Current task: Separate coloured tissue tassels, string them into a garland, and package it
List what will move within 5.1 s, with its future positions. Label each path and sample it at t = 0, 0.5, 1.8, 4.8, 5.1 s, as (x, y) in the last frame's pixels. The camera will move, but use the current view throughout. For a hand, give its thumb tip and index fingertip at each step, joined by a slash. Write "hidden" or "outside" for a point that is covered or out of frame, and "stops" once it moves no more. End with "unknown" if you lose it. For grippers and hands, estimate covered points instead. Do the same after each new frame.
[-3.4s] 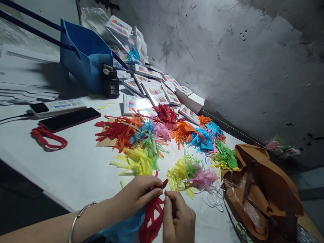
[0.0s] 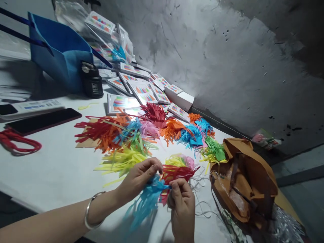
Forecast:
blue tissue tassel: (148, 199) (136, 210) (128, 222) (140, 204) (140, 204)
orange tissue tassel: (110, 135) (110, 135) (110, 135) (122, 154) (126, 164)
red tissue tassel: (95, 129) (95, 129) (95, 129) (121, 132) (105, 140)
needle with white string: (171, 189) (167, 186) (157, 192) hidden hidden
left hand: (160, 164)/(159, 174) (159, 188)/(159, 191) (156, 191)/(156, 192) (119, 137)/(125, 137) (114, 129)/(120, 123)
right hand: (175, 183)/(170, 189) (170, 187)/(167, 181) (160, 198)/(155, 196) (147, 154)/(144, 164) (156, 166)/(153, 175)

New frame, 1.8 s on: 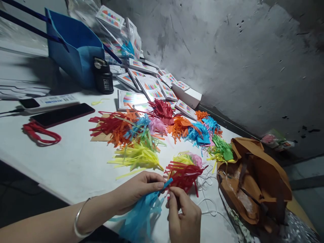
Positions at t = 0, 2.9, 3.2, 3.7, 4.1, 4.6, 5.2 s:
blue tissue tassel: (143, 215) (153, 199) stops
orange tissue tassel: (120, 130) (132, 148) (136, 158) (129, 182) (133, 195) (134, 210) (132, 211)
red tissue tassel: (105, 125) (133, 127) (119, 135) (123, 146) stops
left hand: (169, 187)/(168, 188) (131, 132)/(136, 133) (127, 125)/(132, 119) (152, 155)/(156, 155) (152, 177)/(152, 176) (159, 182)/(160, 182) (159, 181)/(160, 184)
right hand: (172, 194)/(166, 191) (158, 150)/(155, 160) (167, 162)/(163, 171) (173, 173)/(166, 171) (161, 186)/(158, 181) (166, 191)/(162, 186) (166, 191)/(162, 190)

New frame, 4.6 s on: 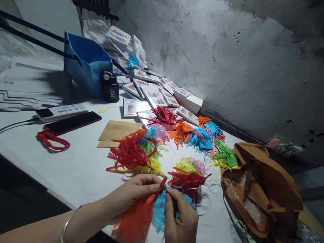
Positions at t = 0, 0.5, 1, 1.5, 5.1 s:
orange tissue tassel: (138, 217) (136, 218) (134, 221) (134, 227) (195, 172)
left hand: (163, 187)/(163, 188) (162, 186)/(163, 190) (164, 192)/(164, 197) (161, 200)/(162, 204) unknown
right hand: (169, 198)/(165, 192) (170, 198)/(165, 196) (167, 198)/(161, 201) (163, 193)/(160, 199) (159, 174)/(159, 179)

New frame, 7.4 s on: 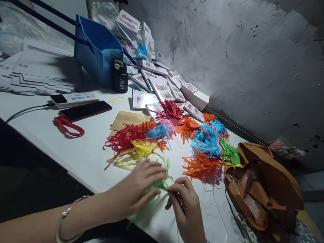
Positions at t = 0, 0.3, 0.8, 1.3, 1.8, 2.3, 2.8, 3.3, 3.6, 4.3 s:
green tissue tassel: (153, 192) (144, 215) (145, 220) (148, 215) (144, 199) (159, 206) stops
yellow tissue tassel: (138, 152) (138, 152) (138, 152) (138, 152) (138, 152) (139, 150) (141, 205) (143, 209) stops
needle with white string: (169, 191) (182, 188) (173, 192) (169, 190) (184, 192) (180, 174) (178, 178) (171, 178) (171, 178) (167, 180)
left hand: (156, 185)/(165, 179) (169, 190)/(170, 194) (170, 193)/(170, 198) (166, 198)/(168, 204) (164, 211)/(165, 212) (136, 146)/(135, 150) (164, 171)/(168, 175) (166, 176)/(165, 175) (165, 175)/(165, 175) (168, 184)/(164, 187)
right hand: (173, 192)/(167, 193) (184, 196)/(180, 191) (177, 201)/(171, 200) (172, 195)/(174, 187) (194, 180)/(190, 183) (177, 178)/(176, 177) (181, 189)/(179, 181) (175, 192)/(170, 184) (175, 191)/(169, 185) (171, 186)/(165, 192)

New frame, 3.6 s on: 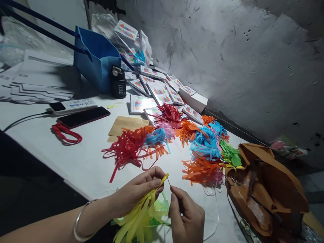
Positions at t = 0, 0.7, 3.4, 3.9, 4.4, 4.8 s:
yellow tissue tassel: (139, 216) (140, 215) (187, 165) stops
red tissue tassel: (127, 148) (127, 148) (96, 120) (120, 138) (162, 170) (138, 183)
pink tissue tassel: (167, 130) (167, 130) (167, 130) (173, 130) (171, 165) (166, 176)
needle with white string: (169, 183) (165, 185) hidden hidden (198, 175) (190, 177)
left hand: (163, 181)/(163, 180) (166, 190)/(163, 192) (140, 110)/(139, 107) (184, 123)/(184, 120) (176, 157)/(179, 158) (143, 161)/(151, 164)
right hand: (174, 197)/(168, 191) (170, 192)/(163, 198) unknown

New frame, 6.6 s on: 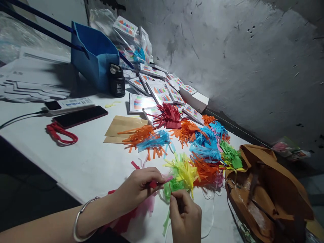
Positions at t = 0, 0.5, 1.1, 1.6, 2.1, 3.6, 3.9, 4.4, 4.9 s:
red tissue tassel: (123, 217) (125, 220) (125, 221) (121, 213) (123, 205) (127, 217) (126, 217) (136, 202) (136, 202)
pink tissue tassel: (145, 206) (148, 210) (147, 215) (145, 197) (158, 172) stops
blue tissue tassel: (154, 140) (154, 140) (154, 140) (154, 140) (154, 140) (154, 140) (154, 140) (161, 144) (165, 148)
needle with white string: (170, 189) (168, 190) (167, 191) (176, 186) (163, 184) (163, 186) (162, 183) (195, 179) (191, 177)
left hand: (161, 184)/(164, 187) (162, 187)/(163, 189) (161, 194)/(164, 202) (155, 180)/(161, 174) (155, 166)/(158, 167) (160, 184)/(161, 188) (161, 188)/(162, 195) (173, 136)/(173, 135) (166, 149)/(171, 151)
right hand: (173, 196)/(168, 203) (171, 195)/(167, 202) (167, 189)/(164, 192) (186, 190)/(182, 196) (167, 186)/(162, 188) (166, 187)/(162, 186) (163, 183)/(161, 185) (194, 183)/(189, 183) (188, 181)/(183, 180)

